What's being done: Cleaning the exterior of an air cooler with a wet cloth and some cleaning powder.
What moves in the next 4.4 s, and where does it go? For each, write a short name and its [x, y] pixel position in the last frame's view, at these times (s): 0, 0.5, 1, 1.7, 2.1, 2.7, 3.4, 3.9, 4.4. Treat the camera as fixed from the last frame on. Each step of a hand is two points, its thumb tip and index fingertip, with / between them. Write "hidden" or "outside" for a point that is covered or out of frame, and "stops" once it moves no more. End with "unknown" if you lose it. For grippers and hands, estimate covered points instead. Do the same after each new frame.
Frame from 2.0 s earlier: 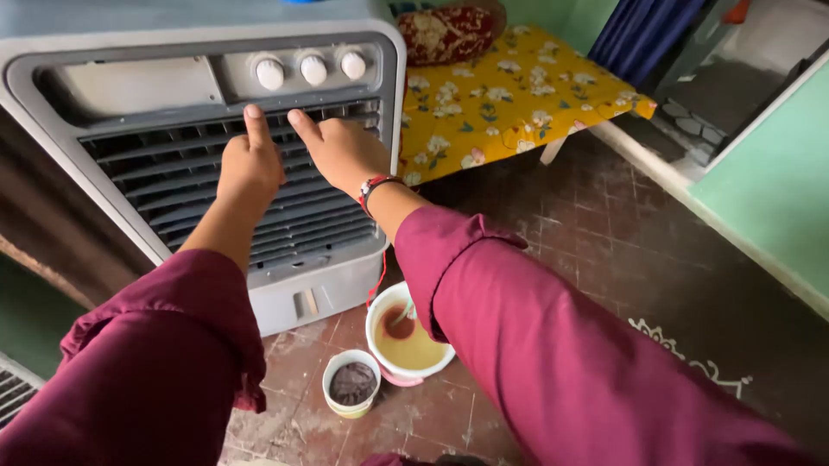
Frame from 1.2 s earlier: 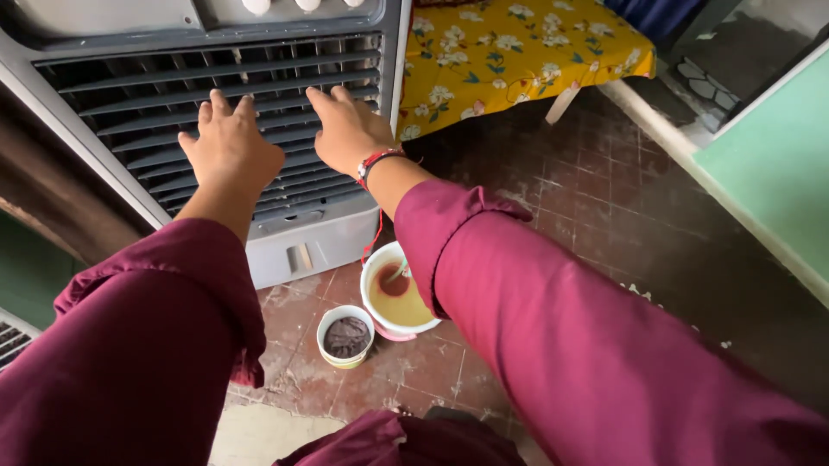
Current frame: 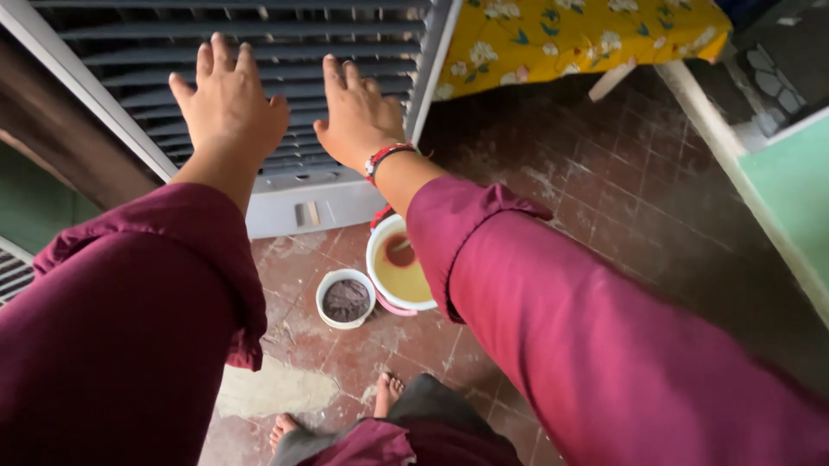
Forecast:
left hand: [277, 99]/[240, 41] [254, 3]/outside [288, 1]/outside outside/[268, 5] outside/[275, 5] outside/[274, 21] outside/[273, 33] outside/[272, 41] outside/[272, 40]
right hand: [321, 127]/[333, 55] [306, 77]/[318, 2] [324, 33]/outside outside/[356, 15] [341, 1]/outside [328, 7]/[348, 10] outside/[350, 16] outside/[353, 10] [386, 8]/[415, 16]

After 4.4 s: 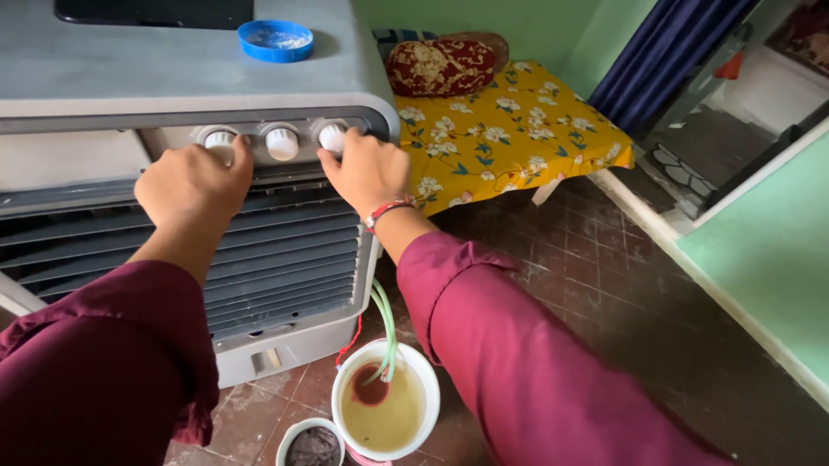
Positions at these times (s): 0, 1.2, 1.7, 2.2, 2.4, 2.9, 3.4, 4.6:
left hand: [239, 140]/[210, 184] [227, 128]/[226, 187] [243, 147]/[222, 160] [224, 123]/[233, 174] [224, 130]/[222, 175] [227, 133]/[219, 176] [237, 165]/[209, 183] [233, 258]/[179, 236]
right hand: [321, 149]/[350, 153] [283, 145]/[316, 150] [255, 143]/[288, 153] [262, 144]/[289, 153] [261, 145]/[289, 154] [264, 152]/[296, 152] [273, 183]/[265, 145] [247, 260]/[250, 216]

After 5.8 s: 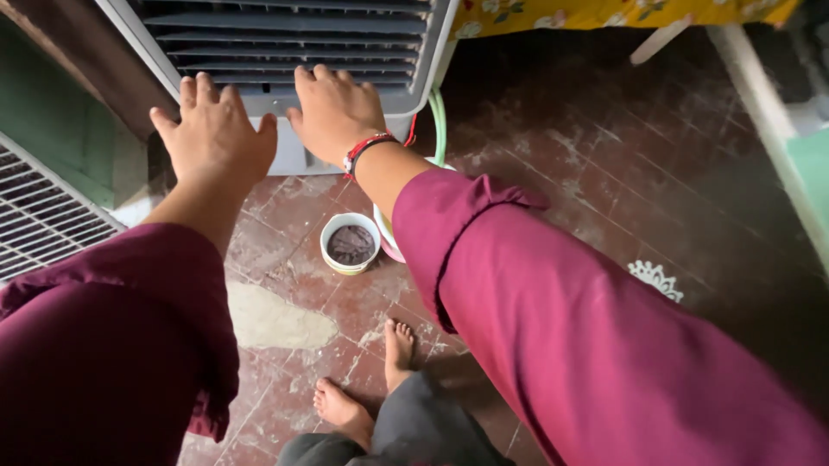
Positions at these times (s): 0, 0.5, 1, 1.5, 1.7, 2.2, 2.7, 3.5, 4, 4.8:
left hand: [270, 118]/[225, 90] [272, 160]/[232, 141] [283, 171]/[246, 149] [297, 202]/[272, 175] [299, 227]/[276, 208] [317, 228]/[297, 207] [336, 235]/[316, 217] [342, 248]/[327, 225] [345, 257]/[342, 241] [344, 265]/[334, 242]
right hand: [291, 115]/[303, 78] [293, 148]/[299, 113] [294, 165]/[301, 143] [319, 184]/[320, 168] [327, 197]/[324, 184] [345, 239]/[345, 234] [348, 247]/[346, 236] [353, 249]/[350, 244] [365, 252]/[365, 251] [359, 266]/[354, 260]

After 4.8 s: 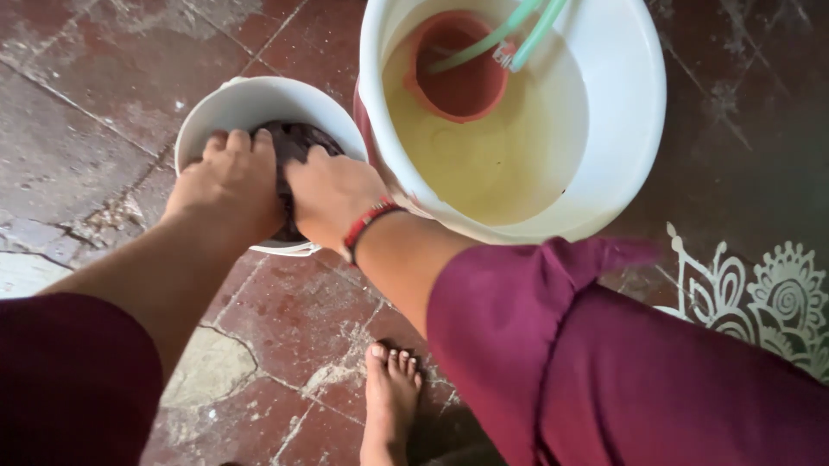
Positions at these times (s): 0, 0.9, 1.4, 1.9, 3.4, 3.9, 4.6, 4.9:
wet purple cloth: [290, 162] [307, 183] [311, 174] [245, 155] hidden hidden hidden hidden
left hand: [274, 193]/[257, 133] [280, 193]/[274, 145] [283, 180]/[279, 139] [270, 190]/[227, 108] unknown
right hand: [309, 201]/[300, 184] [327, 226]/[296, 206] [324, 206]/[316, 200] [256, 132]/[258, 118] unknown

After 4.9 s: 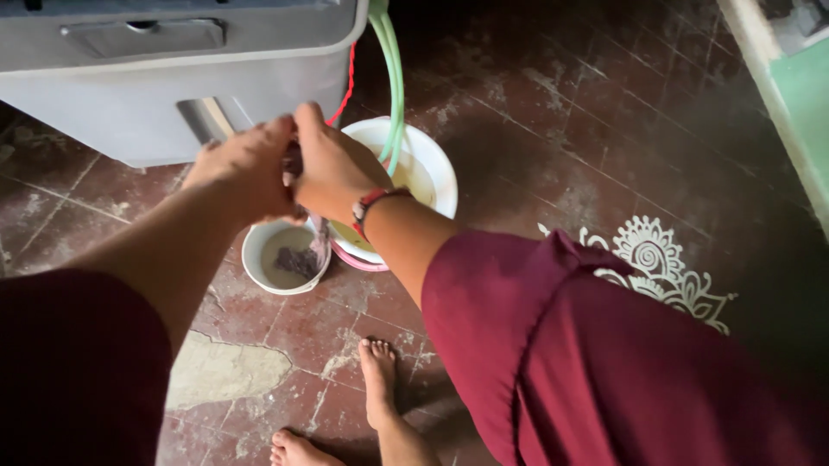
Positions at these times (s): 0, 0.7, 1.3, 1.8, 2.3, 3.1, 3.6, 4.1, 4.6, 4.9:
wet purple cloth: [298, 188] [311, 154] [309, 141] [328, 158] [319, 87] [411, 146] [446, 109] [469, 147] [490, 111] [492, 103]
left hand: [299, 217]/[289, 133] [301, 143]/[305, 130] [296, 175]/[275, 158] [370, 187]/[326, 129] [328, 150]/[314, 128] [447, 79]/[439, 52] [419, 63]/[405, 52] [457, 188]/[478, 94] [513, 164]/[498, 114] [511, 111]/[496, 89]
right hand: [284, 178]/[303, 133] [309, 218]/[321, 171] [332, 142]/[343, 95] [264, 74]/[284, 37] outside [388, 169]/[435, 79] [466, 132]/[496, 97] [471, 132]/[498, 30] [520, 49]/[550, 20] [534, 85]/[519, 83]

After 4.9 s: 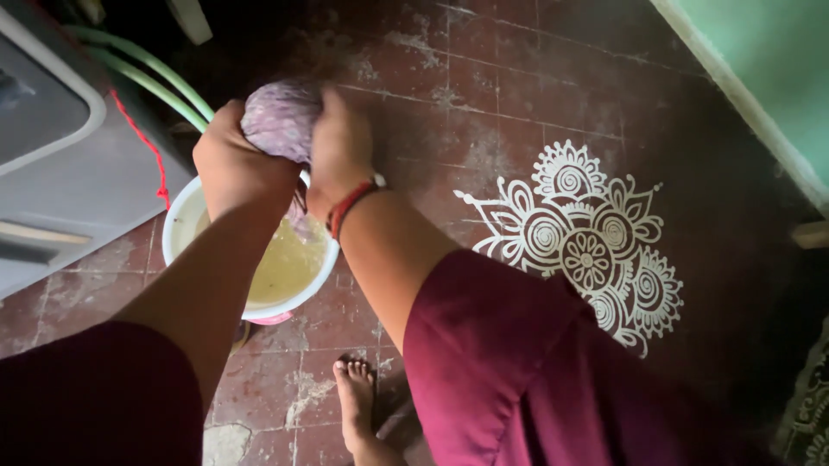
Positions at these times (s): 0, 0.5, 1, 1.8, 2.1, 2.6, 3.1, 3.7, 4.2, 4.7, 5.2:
wet purple cloth: [281, 126] [312, 177] [297, 219] [291, 177] [302, 154] [316, 211] [286, 234] [256, 219] [298, 167] [282, 174] [242, 231]
left hand: [298, 132]/[270, 112] [297, 172]/[298, 139] [294, 207]/[311, 193] [269, 214]/[277, 185] [264, 168]/[275, 135] [299, 188]/[303, 159] [266, 211]/[283, 176] [267, 232]/[278, 206] [261, 176]/[270, 155] [243, 179]/[254, 153] [228, 191]/[247, 170]
right hand: [319, 89]/[316, 85] [306, 128]/[242, 180] [298, 236]/[300, 226] [319, 176]/[304, 146] [306, 177]/[304, 181] [284, 169]/[237, 191] [259, 249]/[264, 241] [281, 186]/[278, 174] [293, 190]/[287, 188] [305, 133]/[219, 184] [215, 237]/[222, 232]

